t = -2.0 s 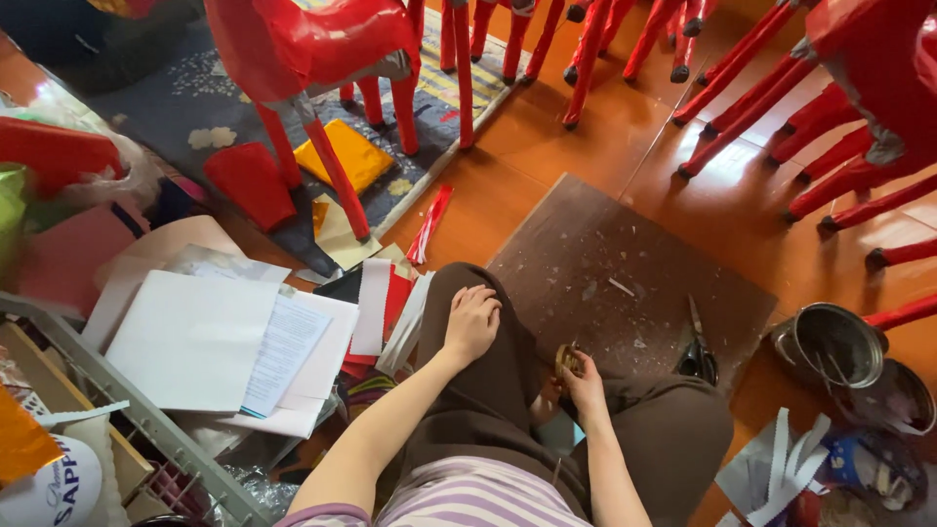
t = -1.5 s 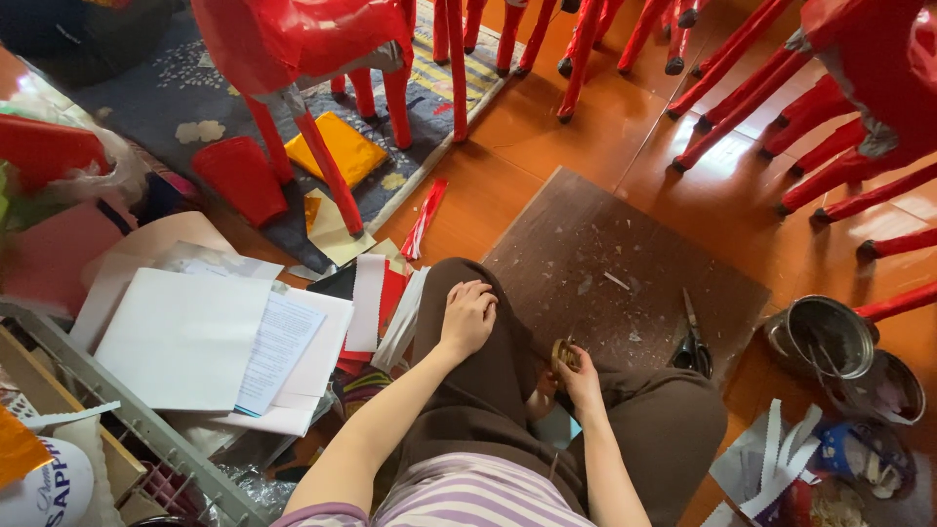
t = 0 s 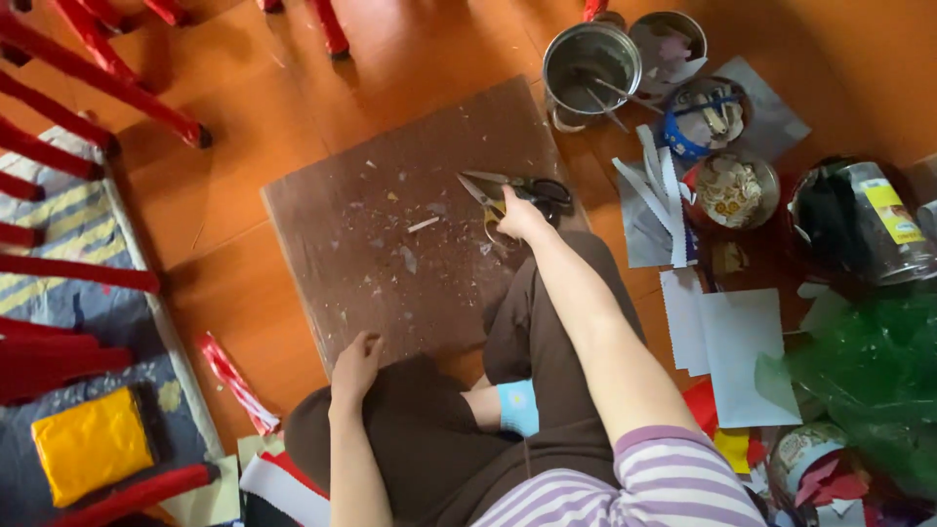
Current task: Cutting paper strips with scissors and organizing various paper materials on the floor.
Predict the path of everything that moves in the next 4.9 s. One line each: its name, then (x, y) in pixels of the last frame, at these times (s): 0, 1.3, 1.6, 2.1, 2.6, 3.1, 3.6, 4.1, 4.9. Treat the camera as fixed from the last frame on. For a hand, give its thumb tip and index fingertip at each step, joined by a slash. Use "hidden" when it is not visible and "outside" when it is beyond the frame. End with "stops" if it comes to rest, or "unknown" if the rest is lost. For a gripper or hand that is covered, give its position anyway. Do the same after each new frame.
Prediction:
gold-handled scissors: (492, 214) (548, 192) stops
bundle of white paper strips: (318, 520) (318, 520) (318, 520) (318, 520) (318, 520) (318, 520) (318, 520) (313, 487) (300, 499)
left hand: (385, 342)/(381, 338) (336, 350)/(333, 353) (345, 344)/(335, 347) (325, 347)/(305, 342) outside outside (352, 486)/(350, 478) (325, 495)/(302, 517) (322, 508)/(312, 500)
right hand: (494, 229)/(504, 185) (580, 226)/(595, 224) (598, 226)/(605, 228) (483, 276)/(479, 267) (481, 310)/(479, 293) (477, 307)/(474, 289) (469, 338)/(470, 320) (465, 335)/(466, 319) (461, 340)/(465, 320)

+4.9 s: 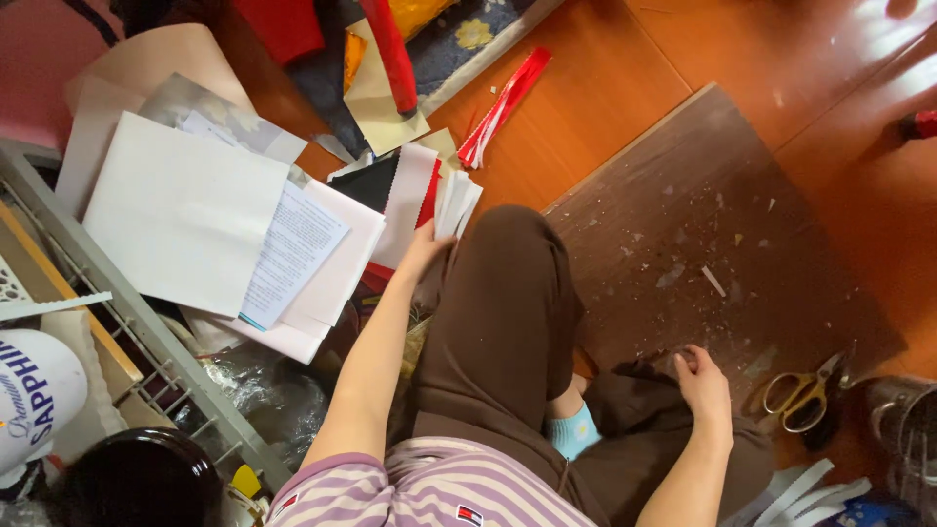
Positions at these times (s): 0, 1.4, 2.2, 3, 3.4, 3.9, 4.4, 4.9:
bundle of white paper strips: (452, 212) (458, 200) (437, 235) (512, 255) (527, 364) (537, 373) (544, 385) (543, 385)
left hand: (456, 240)/(452, 223) (463, 209)/(453, 199) (476, 210)/(466, 191) (526, 301)/(532, 274) (587, 411)/(594, 389) (595, 375)/(582, 394) (615, 390)/(611, 412) (616, 392)/(611, 414)
right hand: (677, 357)/(686, 350) (677, 352)/(686, 344) (674, 354)/(684, 345) (628, 356)/(629, 335) (602, 419)/(616, 402) (611, 422)/(607, 410) (613, 445)/(605, 435) (614, 433)/(612, 426)

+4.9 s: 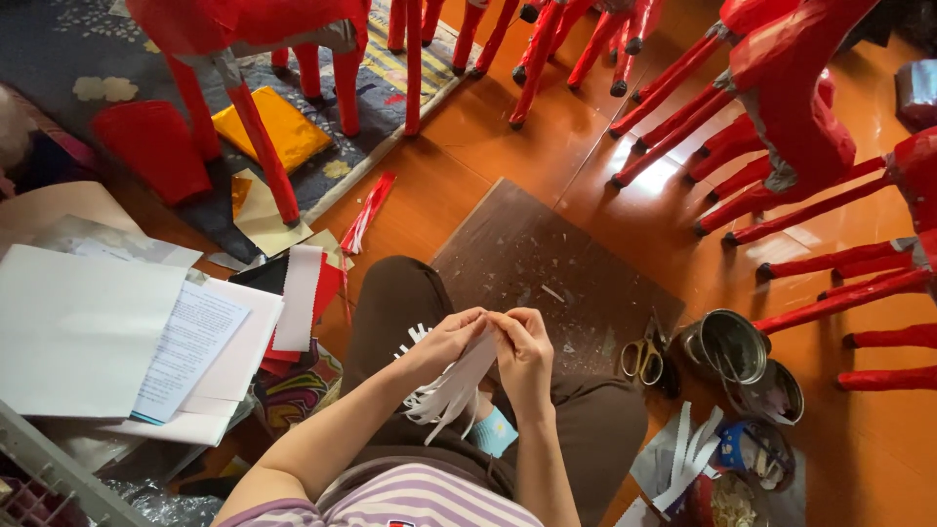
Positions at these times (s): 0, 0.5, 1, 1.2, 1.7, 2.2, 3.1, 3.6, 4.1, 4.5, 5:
bundle of white paper strips: (454, 378) (450, 378) (456, 377) (452, 376) (456, 375) (462, 373) (438, 191) (392, 200) (397, 210) (399, 203) (390, 211)
left hand: (491, 315)/(494, 333) (496, 311)/(498, 335) (493, 309)/(497, 330) (487, 310)/(497, 328) (487, 310)/(502, 318) (494, 333)/(510, 319) (422, 232)/(423, 229) (385, 230)/(380, 228) (391, 243)/(380, 239) (409, 233)/(390, 198) (403, 229)/(392, 213)
right hand: (492, 322)/(489, 316) (491, 322)/(486, 316) (491, 320)/(487, 313) (490, 319)/(485, 311) (488, 318)/(485, 308) (493, 316)/(493, 310) (517, 240)/(526, 229) (508, 316)/(509, 304) stops

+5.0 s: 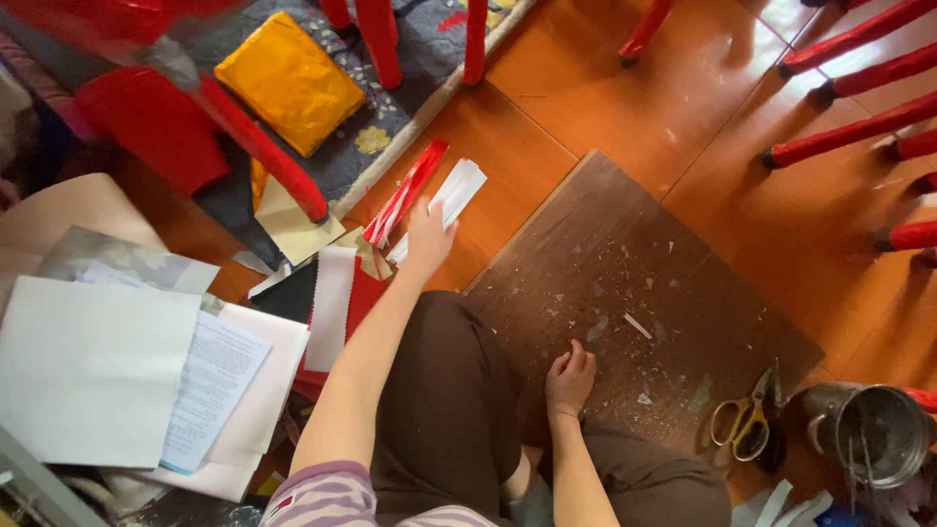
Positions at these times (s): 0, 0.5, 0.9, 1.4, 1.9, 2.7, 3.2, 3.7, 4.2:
loose stack of white and printed sheets: (132, 375) (132, 375) (132, 375) (125, 364) (108, 368) (84, 393) (97, 379) (90, 394) (155, 417)
left hand: (457, 227)/(444, 207) (408, 329)/(401, 306) (326, 356)/(317, 343) (255, 383)/(241, 355) (215, 405)/(201, 379) (260, 398)/(224, 378) (195, 373)/(162, 363) (276, 397)/(238, 363) (299, 396)/(292, 370)
right hand: (569, 355)/(573, 341) (566, 354)/(570, 339) (540, 372)/(546, 358) (531, 385)/(534, 370) (530, 383)/(533, 368) (531, 382)/(534, 368) (535, 376)/(539, 361) (529, 374)/(532, 359) (421, 401)/(415, 388)

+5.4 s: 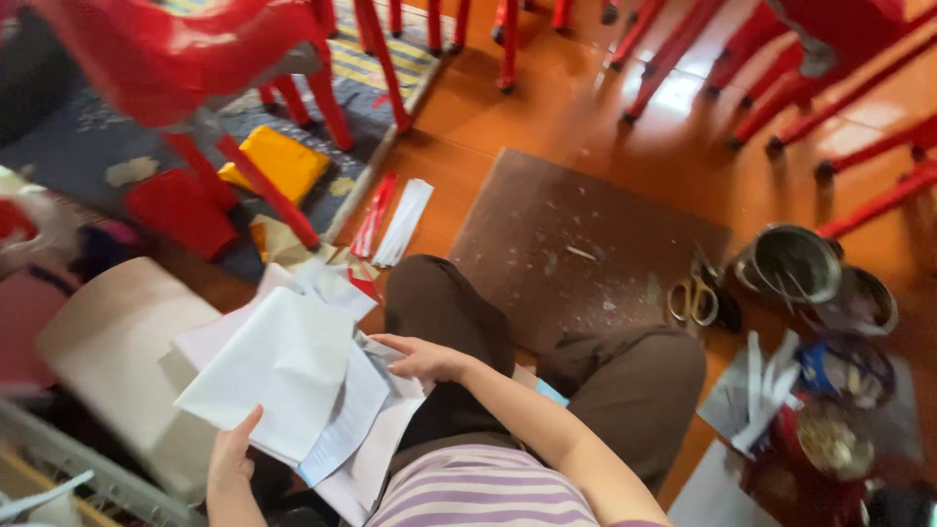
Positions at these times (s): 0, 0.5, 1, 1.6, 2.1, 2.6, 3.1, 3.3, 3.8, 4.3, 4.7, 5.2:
loose stack of white and printed sheets: (300, 388) (361, 302) (549, 242) outside outside outside hidden hidden hidden hidden hidden hidden
large folded white paper stack with yellow sheets inside: (132, 359) (132, 359) (132, 359) (132, 359) (132, 359) (132, 359) (132, 359) (172, 345) (180, 346) (176, 348) (165, 346) (104, 281)
right hand: (396, 370)/(370, 340) (449, 377)/(427, 323) (587, 348)/(583, 351) outside outside unknown

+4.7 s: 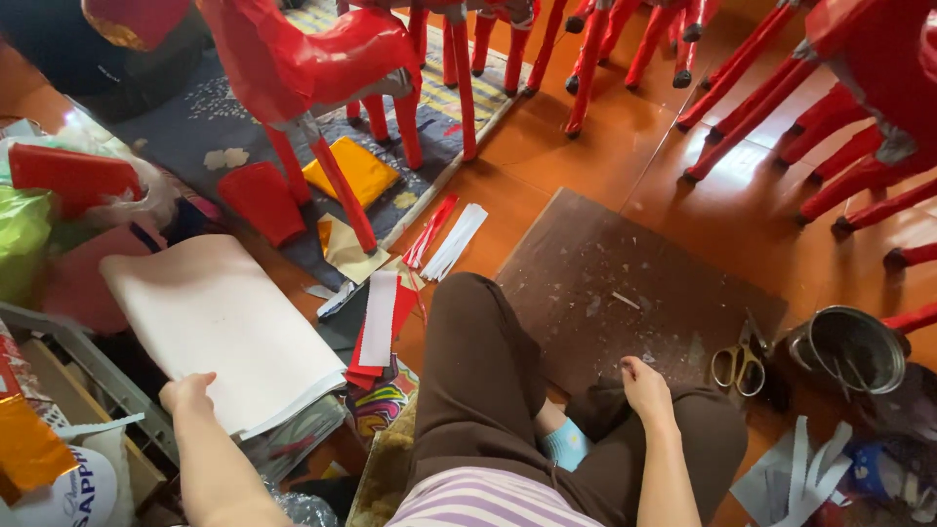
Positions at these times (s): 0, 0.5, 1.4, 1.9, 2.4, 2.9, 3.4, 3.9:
large folded white paper stack with yellow sheets inside: (223, 334) (189, 266) (581, 308) (600, 361) (616, 344) (586, 339) (555, 321) (551, 328)
left hand: (217, 368)/(191, 373) (185, 301)/(135, 309) (548, 311)/(542, 293) (559, 353)/(539, 325) (592, 367)/(593, 346) (529, 300)/(549, 293) (476, 301)/(452, 263) (463, 290)/(443, 269)
right hand: (626, 370)/(622, 363) (613, 362)/(608, 354) (656, 353)/(646, 335) (661, 353)/(666, 342) (676, 366)/(667, 360) (560, 303)/(571, 284) (457, 339)/(459, 320) (608, 508)/(574, 522)

